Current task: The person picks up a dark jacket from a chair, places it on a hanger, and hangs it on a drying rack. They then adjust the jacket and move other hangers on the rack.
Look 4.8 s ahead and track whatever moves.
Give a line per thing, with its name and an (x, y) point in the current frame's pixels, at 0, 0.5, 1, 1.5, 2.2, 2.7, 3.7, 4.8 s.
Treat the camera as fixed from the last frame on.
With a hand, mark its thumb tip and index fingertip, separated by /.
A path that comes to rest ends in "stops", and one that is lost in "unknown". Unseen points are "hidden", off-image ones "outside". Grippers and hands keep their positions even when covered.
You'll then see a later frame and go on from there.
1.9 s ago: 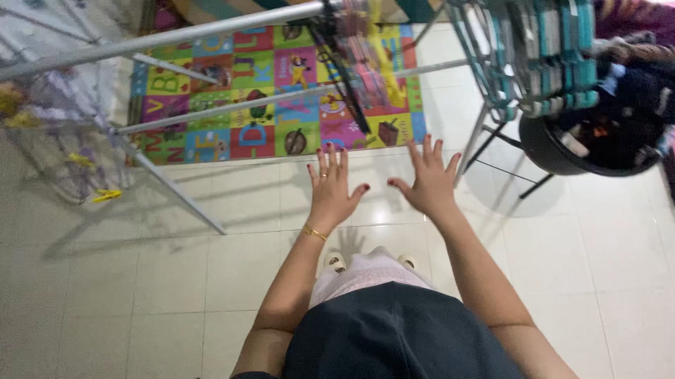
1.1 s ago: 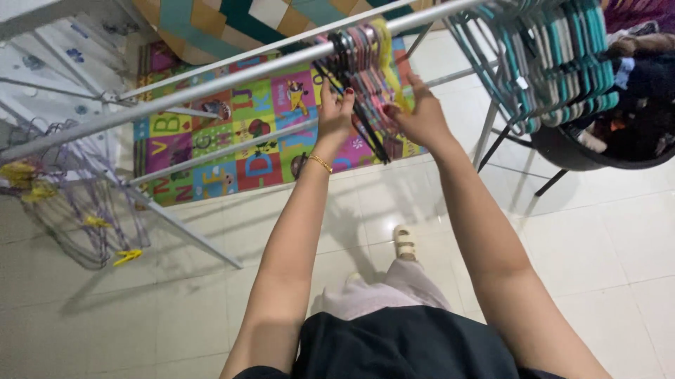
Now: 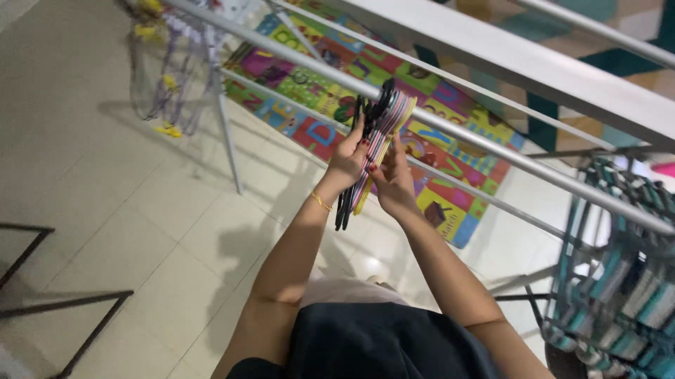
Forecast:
bunch of pink, yellow and black hangers: (374, 142) (282, 96) (246, 77) (252, 72) (243, 83) stops
bunch of teal and grey hangers: (614, 268) (614, 268) (614, 268) (614, 268) (614, 268) (615, 279) (647, 291) (659, 307)
left hand: (363, 143)/(364, 114) (283, 90)/(284, 67) (243, 76)/(246, 54) (244, 87)/(221, 64) (422, 205)/(428, 201) (570, 254)/(572, 239) (607, 279)/(615, 254) (359, 312)/(364, 290)
right hand: (370, 167)/(397, 135) (282, 116)/(304, 85) (246, 100)/(264, 69) (247, 113)/(275, 83) (444, 201)/(467, 191) outside (641, 318)/outside (386, 329)/(414, 310)

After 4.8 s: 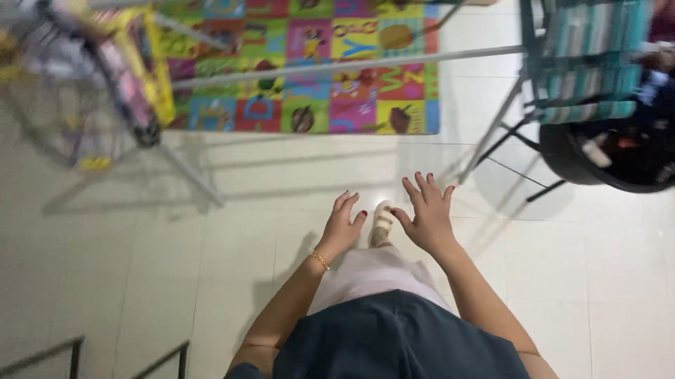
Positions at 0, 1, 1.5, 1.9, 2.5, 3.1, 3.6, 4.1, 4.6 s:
dark navy jacket with light blue trim: (658, 89) (658, 89) (658, 89) (658, 89) outside outside outside (559, 208) (407, 208)
left hand: (364, 214)/(358, 196) (393, 219)/(391, 202) (533, 191)/(531, 177) (593, 171)/(590, 155) (589, 158)/(584, 145) (616, 159)/(611, 146) (640, 194)/(661, 154) (509, 201)/(507, 177) (351, 207)/(352, 200)
right hand: (392, 210)/(404, 180) (419, 218)/(430, 191) (563, 188)/(588, 168) (630, 138)/(658, 114) (612, 127)/(634, 95) outside outside (571, 227)/(585, 209) (438, 209)/(452, 193)

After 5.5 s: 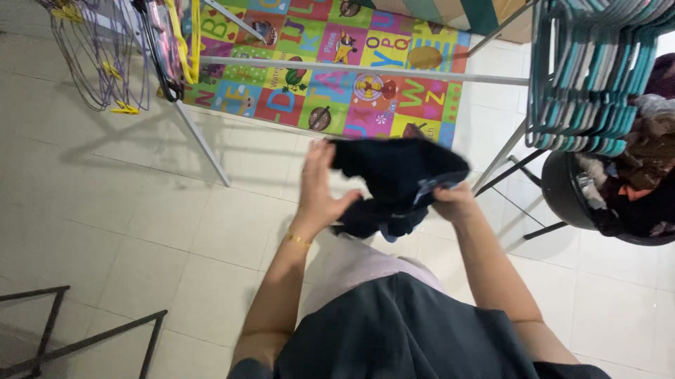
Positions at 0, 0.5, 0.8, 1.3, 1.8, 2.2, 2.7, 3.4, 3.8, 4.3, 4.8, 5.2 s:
dark navy jacket with light blue trim: (395, 184) (415, 221) (386, 226) (365, 227) (412, 225) (459, 242) (422, 231) (403, 233) (407, 232) (405, 225) (405, 227) (408, 233)
black plastic hanger: hidden hidden hidden hidden hidden hidden hidden hidden hidden hidden (587, 89) (612, 99)
left hand: (363, 192)/(332, 147) (395, 212)/(390, 202) (395, 224)/(391, 214) (337, 231)/(332, 215) (334, 214)/(337, 204) (394, 221)/(395, 213) (395, 210)/(399, 204) (368, 219)/(371, 206) (375, 219)/(378, 208) (378, 217)/(382, 211) stops
right hand: (434, 191)/(434, 176) (442, 204)/(441, 184) (416, 219)/(417, 174) (422, 204)/(407, 201) (483, 214)/(472, 201) (544, 237)/(540, 218) (506, 223)/(503, 208) (596, 75)/(599, 72) (594, 71)/(602, 66) (594, 71)/(591, 69) (597, 66)/(598, 59) (638, 62)/(634, 55)

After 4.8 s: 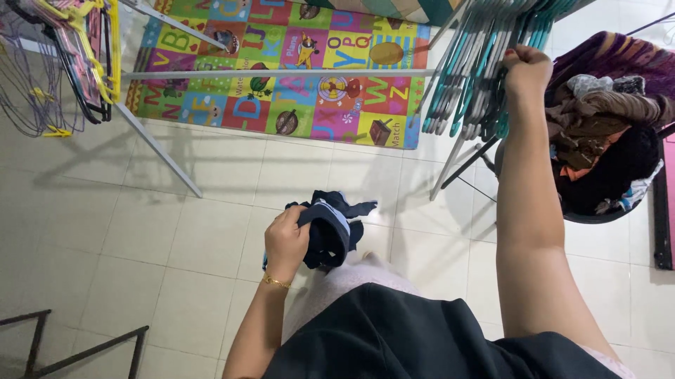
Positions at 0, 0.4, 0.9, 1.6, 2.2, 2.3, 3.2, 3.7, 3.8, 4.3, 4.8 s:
dark navy jacket with light blue trim: (329, 227) (332, 233) (332, 228) (331, 188) (319, 191) (322, 200) (324, 225) (298, 217) (307, 203) (321, 211) (334, 224)
black plastic hanger: (504, 76) (519, 85) (521, 152) (414, 269) (381, 252) (376, 250) (393, 254) (372, 229) (358, 218) (323, 203) (336, 190)
left hand: (303, 219)/(307, 212) (305, 220)/(311, 212) (317, 201)/(308, 199) (315, 152)/(303, 160) (338, 182)/(332, 177) (355, 203)/(352, 198) (346, 205)/(326, 187) (299, 189)/(277, 174) (277, 191)/(261, 175) (239, 211)/(210, 202) (287, 208)/(245, 211)
right hand: (509, 53)/(510, 46) (534, 48)/(532, 40) (531, 162)/(538, 147) (448, 303)/(427, 290) (397, 265)/(380, 254) (383, 263)/(369, 252) (417, 268)/(390, 253) (381, 212)/(392, 204) (404, 198)/(407, 190) (455, 204)/(454, 201) (450, 242)/(452, 229)

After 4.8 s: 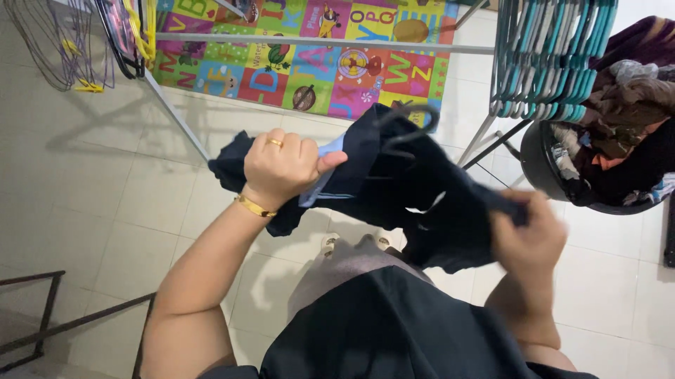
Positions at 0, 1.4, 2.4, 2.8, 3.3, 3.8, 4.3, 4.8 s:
dark navy jacket with light blue trim: (385, 184) (434, 88) (379, 13) (377, 21) (388, 34) (400, 51) (395, 53) (396, 60)
black plastic hanger: (390, 149) outside outside outside outside outside outside outside
left hand: (344, 162)/(298, 165) (343, 31)/(299, 18) outside outside outside/(258, 11) (252, 36)/(256, 37) (234, 41)/(221, 49) (237, 59)/(235, 59)
right hand: (499, 209)/(502, 197) (543, 98)/(557, 94) outside (476, 0)/outside (516, 79)/(558, 65) (508, 85)/(559, 71) (521, 104)/(582, 91) (506, 178)/(526, 184)

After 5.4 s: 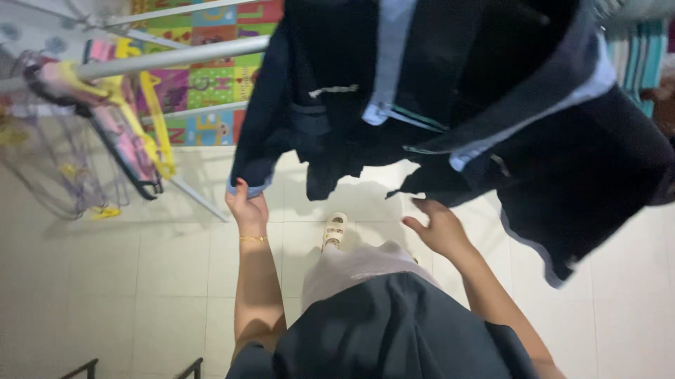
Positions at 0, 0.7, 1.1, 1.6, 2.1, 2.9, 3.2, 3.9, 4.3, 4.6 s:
dark navy jacket with light blue trim: (448, 111) (422, 116) (429, 116) (436, 120) (437, 114) (439, 118) (445, 132) (390, 142) (410, 149) (366, 150)
left hand: (238, 174)/(235, 163) (265, 194)/(260, 178) (279, 189)/(276, 181) (267, 173)/(263, 163) (261, 206)/(257, 195) (264, 223)/(251, 204) (289, 236)/(285, 222) (210, 214)/(235, 202) (256, 221)/(261, 227) (249, 247)/(266, 235)
right hand: (406, 218)/(414, 200) (299, 187)/(315, 178) (319, 166)/(310, 168) (340, 152)/(338, 152) (363, 164)/(362, 163) (377, 178)/(380, 179) (367, 199)/(370, 207) (324, 217)/(316, 216) (331, 224)/(331, 221) (249, 247)/(266, 232)

